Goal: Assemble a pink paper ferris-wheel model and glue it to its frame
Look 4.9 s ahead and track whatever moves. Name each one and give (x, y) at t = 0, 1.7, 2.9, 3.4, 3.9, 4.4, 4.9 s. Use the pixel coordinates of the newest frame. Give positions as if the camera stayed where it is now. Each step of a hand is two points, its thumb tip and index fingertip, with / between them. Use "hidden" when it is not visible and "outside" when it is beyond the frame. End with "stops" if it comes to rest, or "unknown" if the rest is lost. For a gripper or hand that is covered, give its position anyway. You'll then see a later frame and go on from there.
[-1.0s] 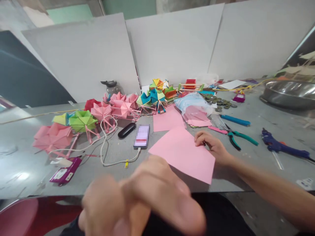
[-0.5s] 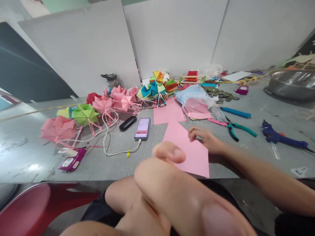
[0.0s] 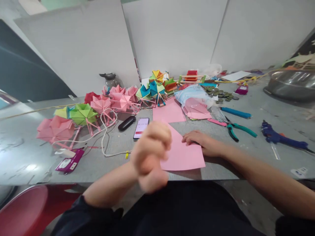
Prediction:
pink paper sheet with a slanted edge: (180, 153) (177, 143) (177, 144) (177, 140) (176, 139) (178, 141) (172, 140)
right hand: (191, 148)/(187, 147) (193, 146)/(199, 149) unknown

